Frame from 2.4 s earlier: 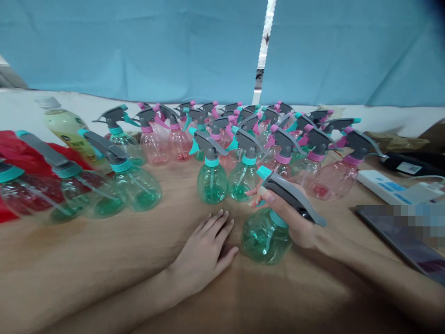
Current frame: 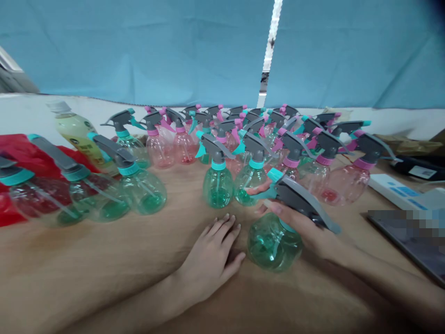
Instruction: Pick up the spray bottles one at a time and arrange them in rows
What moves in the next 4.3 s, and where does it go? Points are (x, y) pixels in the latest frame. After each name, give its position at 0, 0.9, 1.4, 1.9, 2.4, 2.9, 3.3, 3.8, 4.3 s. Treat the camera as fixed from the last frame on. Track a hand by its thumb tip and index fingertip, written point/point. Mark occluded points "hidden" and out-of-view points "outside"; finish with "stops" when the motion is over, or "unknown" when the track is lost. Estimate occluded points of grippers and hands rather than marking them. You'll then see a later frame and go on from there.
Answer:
right hand: (268, 206)/(256, 209) (268, 205)/(253, 203) (268, 198)/(266, 213) (269, 197)/(269, 214) (267, 206)/(255, 193) (266, 202)/(253, 200) (266, 207)/(253, 191) (265, 205)/(258, 207) (263, 200)/(253, 197)

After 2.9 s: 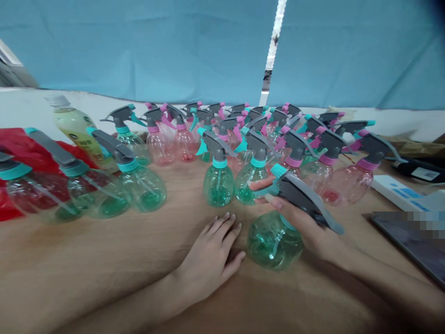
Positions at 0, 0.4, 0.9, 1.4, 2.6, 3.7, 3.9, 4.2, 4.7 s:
right hand: (269, 201)/(255, 198) (268, 206)/(255, 189) (267, 204)/(259, 207) (265, 198)/(255, 196) (267, 202)/(254, 186) (268, 200)/(255, 186) (268, 201)/(256, 185) (267, 199)/(258, 191) (269, 199)/(259, 196)

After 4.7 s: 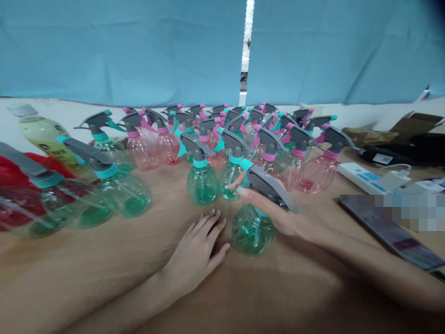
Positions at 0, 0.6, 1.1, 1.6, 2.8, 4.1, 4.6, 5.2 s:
right hand: (240, 193)/(234, 191) (240, 190)/(242, 200) (240, 194)/(234, 191) (241, 194)/(233, 187) (243, 194)/(232, 182) (241, 193)/(237, 191) (241, 191)/(242, 197) (237, 201)/(231, 183)

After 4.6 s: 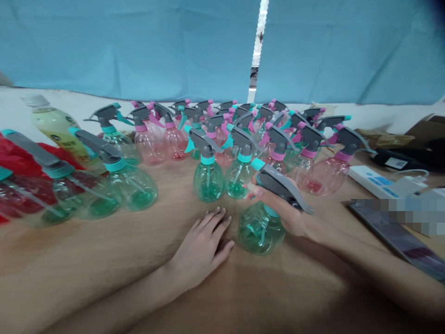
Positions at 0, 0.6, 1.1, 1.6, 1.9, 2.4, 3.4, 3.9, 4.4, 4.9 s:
green spray bottle with grey and teal trigger: (264, 216) (265, 216) (263, 216) (238, 223) (185, 217) (171, 187) (171, 176) stops
green spray bottle with grey and teal trigger: (209, 172) (209, 172) (209, 172) (209, 172) (209, 172) (209, 172) (206, 174) (214, 202) (238, 230) (278, 230)
left hand: (232, 241)/(230, 220) (229, 240)/(229, 218) (229, 241)/(229, 219) (209, 249)/(210, 227) (169, 258)/(172, 234) (152, 260)/(157, 238) (194, 236)/(197, 219) (209, 238)/(190, 203) (251, 261)/(228, 215) (292, 272)/(270, 217)
right hand: (250, 190)/(250, 196) (246, 199)/(239, 181) (263, 225)/(268, 187) (237, 234)/(242, 207) (176, 230)/(188, 202) (159, 187)/(169, 169) (194, 141)/(203, 132) (201, 170)/(213, 177) (253, 265)/(243, 179) (266, 224)/(257, 188)

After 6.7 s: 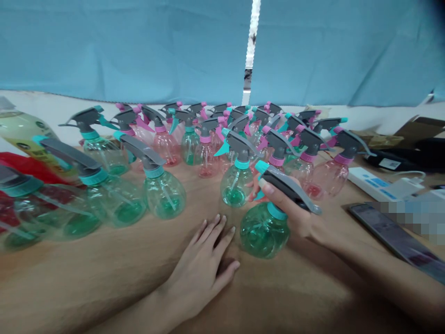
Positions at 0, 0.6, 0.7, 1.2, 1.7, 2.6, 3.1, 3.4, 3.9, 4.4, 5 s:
right hand: (259, 187)/(253, 199) (256, 195)/(242, 178) (255, 195)/(241, 177) (255, 197)/(243, 179) (255, 196)/(245, 183) (256, 194)/(243, 186) (258, 189)/(249, 196) (262, 188)/(255, 201) (257, 195)/(245, 184) (258, 195)/(246, 187) (259, 197)/(247, 178)

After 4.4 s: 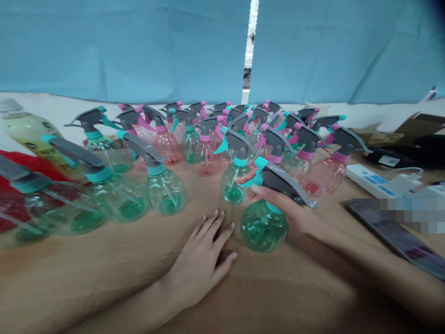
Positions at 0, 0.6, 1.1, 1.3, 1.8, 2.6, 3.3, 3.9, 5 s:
right hand: (255, 190)/(243, 183) (255, 192)/(245, 174) (254, 193)/(244, 172) (255, 193)/(245, 170) (255, 193)/(245, 178) (256, 186)/(255, 193) (255, 190)/(248, 186) (250, 196)/(238, 172) (250, 196)/(241, 173)

